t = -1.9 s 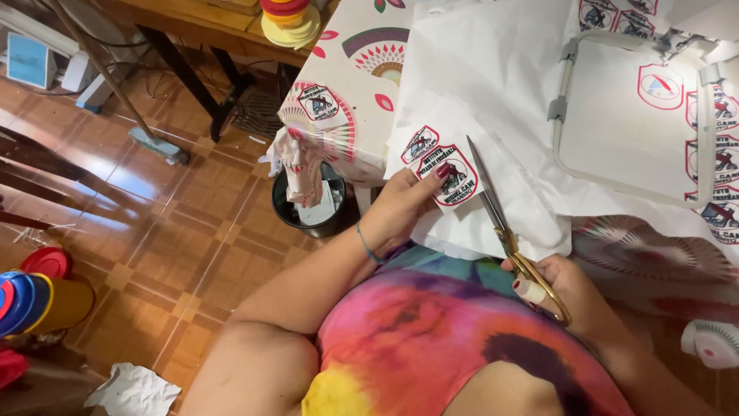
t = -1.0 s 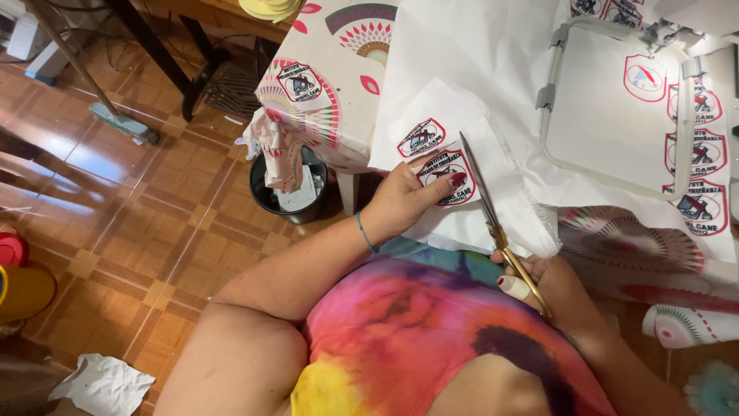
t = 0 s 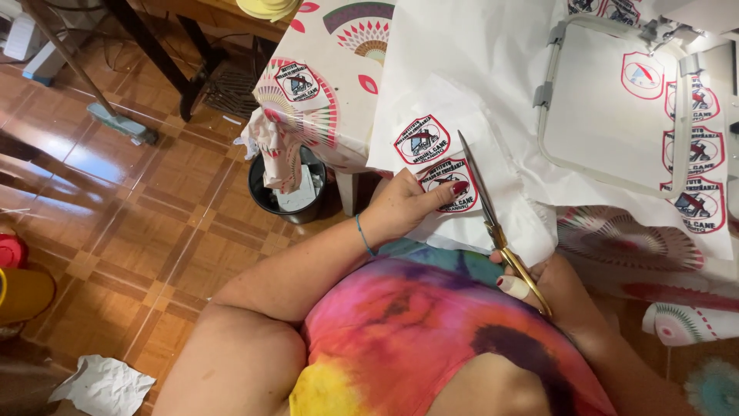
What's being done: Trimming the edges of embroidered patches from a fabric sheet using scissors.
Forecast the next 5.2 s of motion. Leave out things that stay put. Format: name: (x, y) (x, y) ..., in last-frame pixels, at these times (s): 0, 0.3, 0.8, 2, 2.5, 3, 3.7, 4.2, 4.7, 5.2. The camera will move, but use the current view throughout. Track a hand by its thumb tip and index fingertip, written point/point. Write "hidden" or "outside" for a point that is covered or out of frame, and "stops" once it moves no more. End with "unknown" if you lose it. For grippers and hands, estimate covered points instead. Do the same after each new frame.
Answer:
gold-handled scissors: (497, 233) (496, 231) (496, 229) (496, 227) (495, 224) (502, 218) (495, 223) stops
embroidered shield patch: (448, 187) (451, 192) (455, 197) (458, 210) (451, 215) (300, 79) stops
embroidered shield patch: (421, 140) (424, 140) (428, 138) (433, 150) (445, 141) (445, 141) (435, 150) (450, 166) stops
small white fabric piece: (464, 113) (467, 112) (471, 111) (473, 111) (480, 111) (480, 111) (471, 109) (481, 120) stops
left hand: (460, 184)/(467, 172) (460, 191)/(467, 178) (465, 195)/(471, 182) (471, 212)/(477, 195) (467, 221)/(470, 212) (306, 75)/(274, 38) (446, 150)/(449, 147) (465, 166)/(467, 154) stops
right hand: (495, 281)/(505, 277) (493, 277)/(502, 279) (492, 264)/(499, 267) (486, 278)/(501, 280) (487, 272)/(500, 277) (507, 262)/(492, 253) (501, 269)/(490, 254) (486, 274)/(501, 268) (488, 276)/(503, 271) (488, 281)/(502, 273)

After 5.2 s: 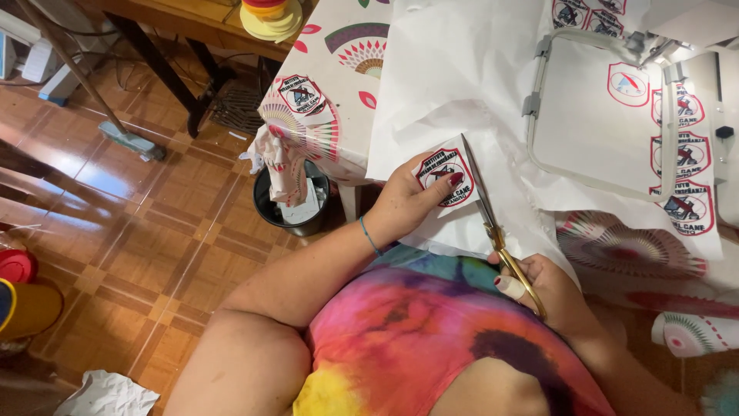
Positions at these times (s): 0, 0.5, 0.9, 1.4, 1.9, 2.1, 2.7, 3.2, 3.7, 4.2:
embroidered shield patch: (445, 178) (452, 189) (452, 189) (454, 190) (460, 197) (458, 198) (461, 207) (460, 211) (312, 84) (322, 91)
small white fabric piece: (476, 134) (483, 145) (485, 145) (486, 147) (492, 155) (491, 155) (494, 165) (493, 169) (470, 162) (470, 162)
left hand: (460, 175)/(461, 166) (470, 189)/(470, 173) (470, 191)/(472, 173) (473, 195)/(476, 178) (476, 202)/(480, 186) (475, 202)/(480, 187) (477, 212)/(481, 199) (476, 217)/(481, 201) (329, 93)/(315, 78) (333, 80)/(308, 50)
right hand: (488, 287)/(502, 279) (492, 287)/(504, 281) (496, 285)/(509, 280) (493, 282)/(511, 277) (497, 277)/(509, 273) (495, 282)/(508, 275) (494, 282)/(505, 277) (488, 281)/(502, 276) (504, 269)/(489, 261) (497, 273)/(485, 263)

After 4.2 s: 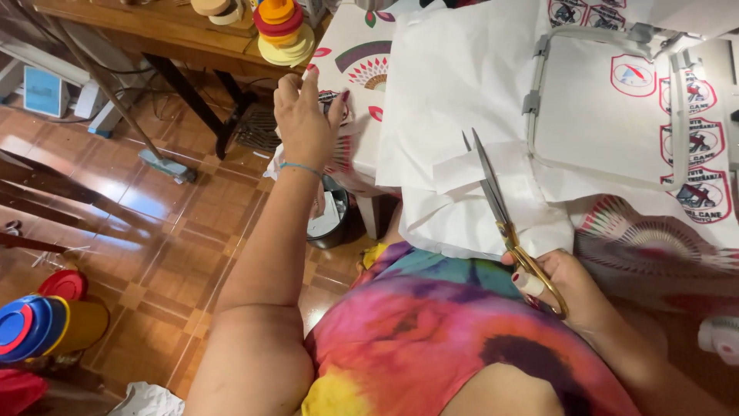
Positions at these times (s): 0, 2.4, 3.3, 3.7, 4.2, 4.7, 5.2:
gold-handled scissors: (508, 232) (605, 303) (572, 295) (580, 302) (586, 254) (596, 239) (543, 255)
embroidered shield patch: (334, 109) (343, 110) (320, 106) (323, 90) (423, 197) (507, 262) (486, 202)
small white fabric piece: (476, 169) (263, 177) hidden hidden hidden hidden hidden
left hand: (343, 99)/(319, 72) (264, 185)/(265, 184) (337, 112)/(308, 81) (328, 88)/(323, 79) (461, 223)/(459, 200) (553, 279)/(550, 264) (508, 208)/(497, 206)
right hand: (513, 277)/(501, 267) (606, 299)/(582, 313) (603, 330)/(569, 305) (612, 339)/(577, 310) (580, 324)/(578, 274) (561, 290)/(583, 243) (536, 316)/(536, 267)

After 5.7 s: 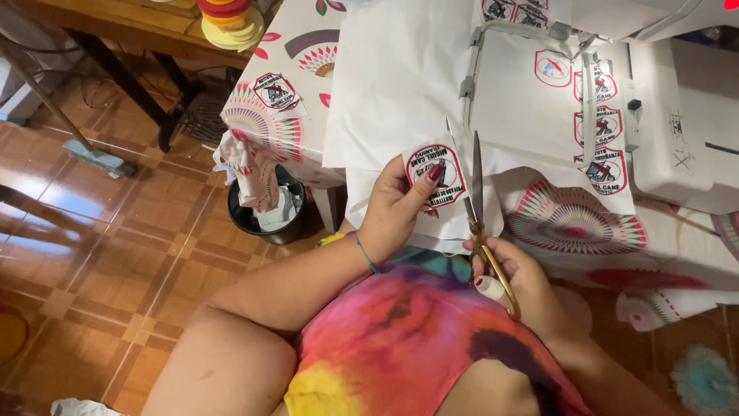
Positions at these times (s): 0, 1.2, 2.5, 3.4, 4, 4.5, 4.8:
embroidered shield patch: (435, 176) (437, 176) (435, 181) (437, 187) (443, 199) (437, 199) (432, 193)
left hand: (435, 172)/(434, 176) (430, 174)/(424, 176) (429, 179)/(423, 181) (433, 185)/(426, 188) (441, 195)/(433, 196) (440, 197)/(433, 196) (435, 190)/(430, 188)

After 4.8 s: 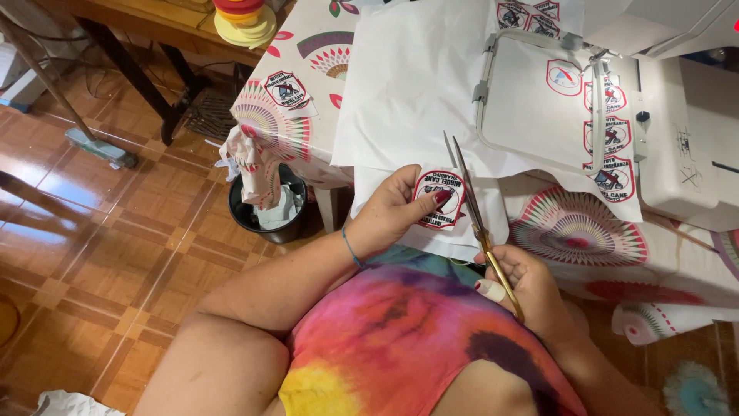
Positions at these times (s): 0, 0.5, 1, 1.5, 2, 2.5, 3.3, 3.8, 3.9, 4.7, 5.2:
gold-handled scissors: (482, 235) (481, 235) (479, 236) (479, 236) (478, 235) (518, 280) (622, 233) (624, 233) (624, 235) (651, 219) (651, 219)
embroidered shield patch: (438, 199) (444, 212) (438, 210) (435, 204) (437, 212) (393, 186) (302, 94) (307, 97) (307, 96) (312, 98) (313, 98)
left hand: (447, 195)/(442, 193) (451, 206)/(454, 201) (446, 204)/(445, 201) (442, 193)/(442, 198) (447, 201)/(447, 205) (395, 175)/(401, 176) (307, 89)/(295, 66) (312, 94)/(304, 67) (311, 94)/(303, 66) (312, 91)/(306, 71) (312, 88)/(305, 72)
right hand: (475, 286)/(477, 258) (475, 285)/(476, 254) (474, 286)/(475, 258) (474, 287)/(474, 259) (474, 286)/(474, 257) (528, 338)/(534, 283) (650, 261)/(632, 218) (662, 263)/(659, 257) (655, 266)/(653, 258) (727, 124)/outside outside

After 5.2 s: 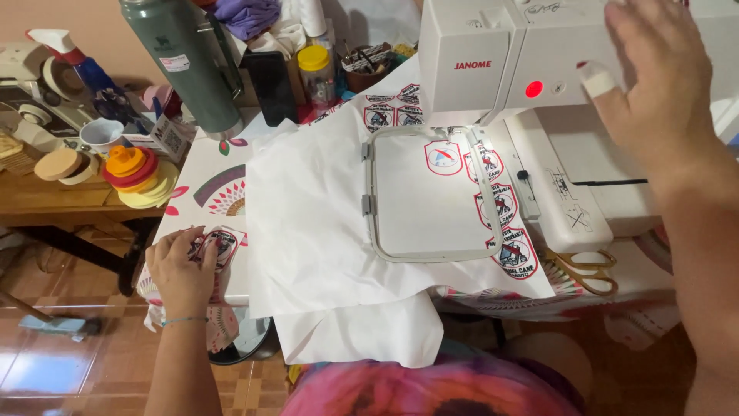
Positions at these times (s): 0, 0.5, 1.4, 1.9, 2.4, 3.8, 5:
embroidered shield patch: (216, 248) (206, 245) (186, 237) (186, 237) (186, 237) (186, 237) hidden
left hand: (211, 242)/(199, 231) (261, 201)/(252, 184) (463, 189)/(452, 143) (461, 186)/(442, 141) (372, 67)/(365, 77) outside outside
right hand: (587, 73)/(600, 13) (579, 35)/(581, 7) (564, 47)/(585, 10) (555, 46)/(579, 7) outside outside outside

